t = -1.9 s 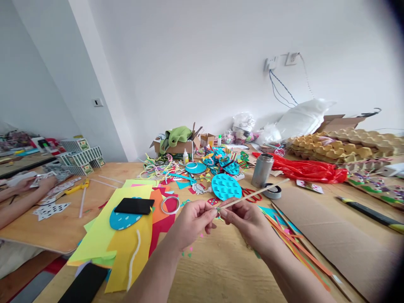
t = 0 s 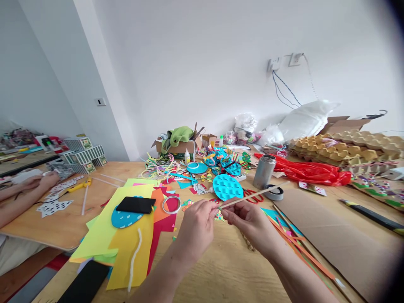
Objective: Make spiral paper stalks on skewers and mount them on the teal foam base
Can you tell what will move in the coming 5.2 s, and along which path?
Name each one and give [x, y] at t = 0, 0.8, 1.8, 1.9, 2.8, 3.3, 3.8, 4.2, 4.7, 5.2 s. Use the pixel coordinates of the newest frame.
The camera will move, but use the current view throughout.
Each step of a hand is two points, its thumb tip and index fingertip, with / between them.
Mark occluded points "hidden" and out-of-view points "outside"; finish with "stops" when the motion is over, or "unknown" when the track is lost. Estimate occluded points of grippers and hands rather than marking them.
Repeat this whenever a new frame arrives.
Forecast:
wooden skewer: [241, 199] [242, 200] [244, 195] [240, 196] [238, 196] [237, 194] [238, 194] [237, 195] [232, 195] [231, 195]
left hand: [215, 209]/[222, 213] [224, 220]/[222, 214] [226, 217]/[225, 211] [224, 216]/[222, 209] [226, 216]/[225, 218] [222, 210]/[224, 220] [226, 211]/[226, 213] [220, 210]/[224, 220] [227, 212]/[228, 223] [226, 215]/[225, 219]

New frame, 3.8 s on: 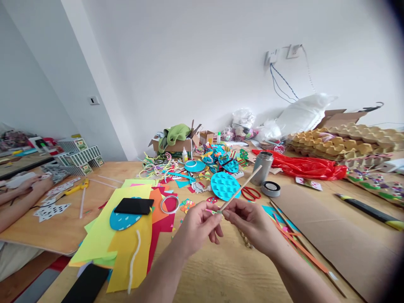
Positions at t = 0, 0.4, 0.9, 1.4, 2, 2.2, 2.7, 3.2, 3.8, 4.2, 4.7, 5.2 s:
left hand: [223, 214]/[223, 214] [217, 212]/[221, 221] [223, 214]/[225, 224] [223, 216]/[222, 220] [221, 212]/[223, 220] [222, 213]/[224, 222] [224, 213]/[223, 212] [223, 212]/[226, 220] [226, 214]/[222, 211] [224, 213]/[224, 219] [227, 214]/[224, 209] [222, 213]/[224, 216]

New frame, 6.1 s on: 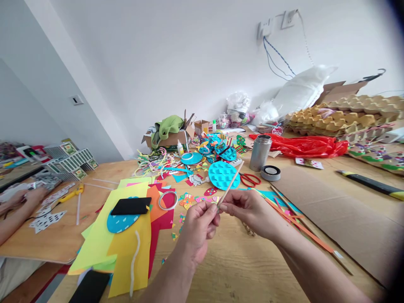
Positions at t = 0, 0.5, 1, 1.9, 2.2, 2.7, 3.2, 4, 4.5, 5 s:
wooden skewer: [226, 194] [222, 192] [217, 189] [219, 190] [219, 192] [218, 189] [219, 189] [223, 193] [224, 194] [222, 197]
green spiral paper strip: [218, 207] [217, 206] [213, 204] [214, 208] [214, 208] [215, 206] [216, 206] [216, 208] [217, 210] [217, 228]
right hand: [218, 206]/[222, 213] [218, 202]/[221, 210] [214, 200]/[217, 207] [216, 200]/[220, 208] [216, 202]/[220, 211] [214, 199]/[215, 206] [215, 198]/[217, 207] [215, 198]/[221, 211] [215, 198]/[222, 212] [214, 197]/[228, 212]

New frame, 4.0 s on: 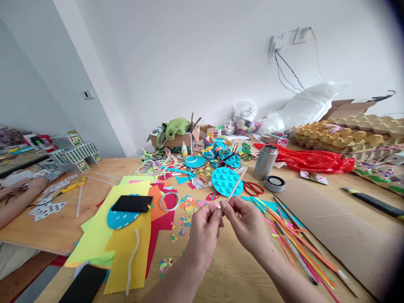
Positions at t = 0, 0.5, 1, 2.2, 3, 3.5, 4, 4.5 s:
wooden skewer: [230, 199] [230, 199] [230, 202] [233, 202] [242, 207] [228, 265] [204, 269] [204, 269]
green spiral paper strip: [222, 213] [222, 215] [221, 232] [222, 234] [231, 245] [207, 215] [209, 215] [210, 210]
left hand: [225, 207]/[223, 217] [222, 209]/[222, 220] [230, 212]/[227, 220] [234, 214]/[234, 220] [241, 226]/[243, 236] [209, 196]/[211, 201] [208, 195]/[208, 199] [211, 199]/[214, 201]
right hand: [221, 202]/[226, 217] [221, 202]/[227, 217] [221, 201]/[233, 217] [227, 195]/[231, 209] [242, 187]/[241, 197] [215, 247]/[224, 257] [211, 210]/[210, 224] [208, 214]/[213, 224]

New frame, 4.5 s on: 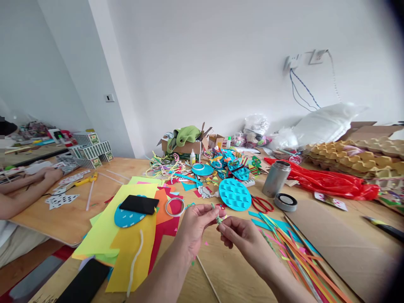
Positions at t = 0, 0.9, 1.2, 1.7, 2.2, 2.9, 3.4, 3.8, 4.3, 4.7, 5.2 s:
green spiral paper strip: [218, 220] [214, 224] [213, 227] [213, 227] [212, 227] [215, 216] [215, 223] [226, 239] [229, 232] [231, 225] [239, 219]
left hand: [221, 208]/[223, 212] [218, 206]/[220, 214] [217, 205]/[219, 215] [215, 204]/[216, 213] [215, 204]/[214, 211] [222, 210]/[221, 211] [226, 215]/[224, 219] [244, 234]/[237, 237] [236, 224]/[237, 230] [236, 227]/[233, 226] [235, 223]/[230, 222]
right hand: [217, 224]/[220, 235] [213, 232]/[223, 245] [213, 240]/[221, 250] [214, 231]/[216, 246] [211, 241]/[218, 252] [214, 234]/[221, 247] [225, 221]/[221, 225] [229, 216]/[233, 227] [238, 208]/[240, 220] [249, 209]/[241, 207] [240, 211]/[245, 222]

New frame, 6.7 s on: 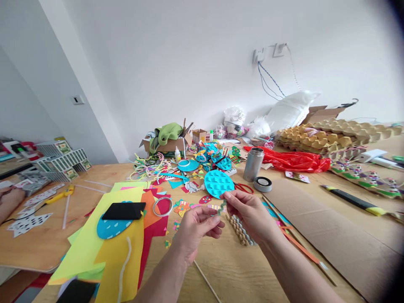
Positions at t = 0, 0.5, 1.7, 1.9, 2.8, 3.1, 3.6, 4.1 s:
green spiral paper strip: [220, 210] [218, 212] [220, 210] [220, 208] [212, 211] [211, 210] [220, 231] [234, 234]
left hand: [223, 217]/[218, 214] [221, 215]/[219, 218] [221, 216]/[216, 215] [220, 214]/[215, 214] [214, 207]/[210, 211] [211, 209]/[211, 208] [210, 213]/[218, 208] [209, 216]/[217, 214]
right hand: [224, 194]/[224, 204] [218, 198]/[217, 208] [223, 195]/[224, 207] [223, 195]/[225, 206] [211, 212]/[210, 225] [213, 208]/[212, 215] [215, 213]/[216, 219] [215, 213]/[217, 218]

